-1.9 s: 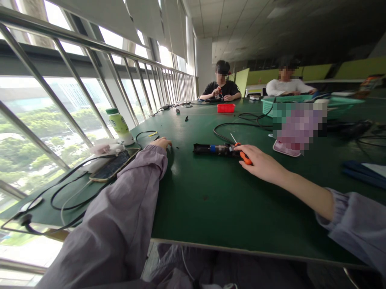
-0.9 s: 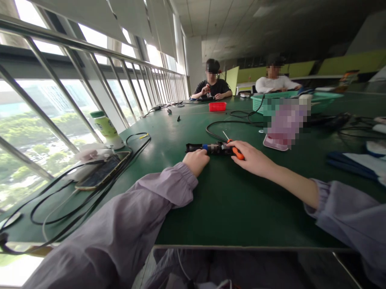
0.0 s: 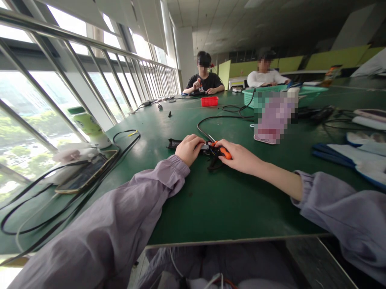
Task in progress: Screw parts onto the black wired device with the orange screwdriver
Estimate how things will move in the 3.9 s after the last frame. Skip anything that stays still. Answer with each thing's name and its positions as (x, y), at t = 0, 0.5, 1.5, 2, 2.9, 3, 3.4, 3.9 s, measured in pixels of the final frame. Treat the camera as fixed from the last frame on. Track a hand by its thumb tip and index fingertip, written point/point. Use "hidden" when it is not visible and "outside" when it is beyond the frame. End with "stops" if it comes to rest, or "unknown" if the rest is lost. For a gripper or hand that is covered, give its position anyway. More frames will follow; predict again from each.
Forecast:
left hand: (202, 143)/(204, 145) (201, 144)/(202, 145) (208, 159)/(210, 161) (207, 148)/(206, 149) (209, 150)/(207, 150) (208, 150)/(207, 147) (206, 149)/(203, 142) (205, 150)/(203, 142)

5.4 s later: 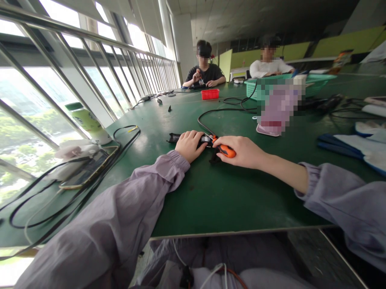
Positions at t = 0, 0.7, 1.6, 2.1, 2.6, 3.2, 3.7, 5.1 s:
orange screwdriver: (223, 149) (229, 140) (239, 143) (219, 114) (219, 115) (225, 115) stops
right hand: (219, 155)/(214, 149) (225, 146)/(221, 140) (232, 143)/(232, 146) (213, 109)/(214, 114) (209, 110)/(228, 114) (222, 118)/(227, 115) (226, 122)/(225, 117) (226, 118)/(220, 114)

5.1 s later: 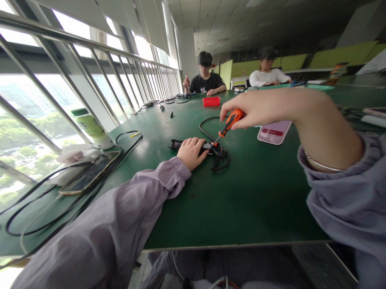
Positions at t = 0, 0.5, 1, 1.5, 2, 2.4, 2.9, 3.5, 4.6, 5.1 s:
right hand: (229, 128)/(223, 124) (229, 126)/(223, 123) (224, 125)/(223, 125) (226, 127)/(222, 125) (224, 126)/(228, 128) (223, 128)/(223, 128) (222, 127)/(225, 128) (221, 128)/(222, 129) (226, 131)/(222, 131) (222, 132)/(224, 134)

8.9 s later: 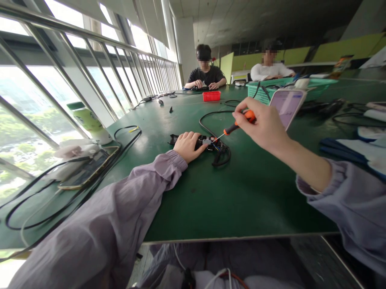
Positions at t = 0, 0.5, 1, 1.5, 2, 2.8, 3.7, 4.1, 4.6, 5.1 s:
orange screwdriver: (237, 125) (238, 138) (235, 135) (235, 133) (236, 136) (236, 141) (236, 140) (234, 142) (232, 145) (239, 137)
right hand: (233, 116)/(234, 117) (235, 135)/(237, 132) (233, 137)/(232, 126) (233, 136)/(233, 123) (232, 138)/(232, 127) (231, 142)/(231, 127) (230, 142)/(230, 133) (229, 145)/(228, 138) (225, 150)/(225, 147) (232, 136)/(241, 136)

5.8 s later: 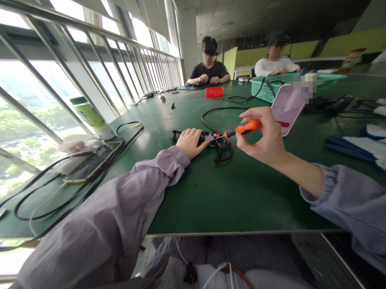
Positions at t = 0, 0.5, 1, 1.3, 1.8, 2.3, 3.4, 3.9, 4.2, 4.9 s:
orange screwdriver: (239, 129) (242, 136) (240, 134) (239, 136) (238, 138) (236, 140) (240, 132) (241, 133) (240, 139) (221, 153)
black wired device: (198, 138) (199, 138) (199, 138) (199, 138) (198, 138) (199, 138) (198, 138) (198, 139) (199, 140) (130, 127)
right hand: (238, 136)/(241, 122) (236, 137)/(236, 127) (235, 138)/(236, 126) (234, 138)/(235, 132) (234, 142)/(232, 133) (232, 144)/(231, 138) (236, 136)/(241, 123) (236, 138)/(240, 125) (234, 141)/(235, 137) (222, 160)/(213, 157)

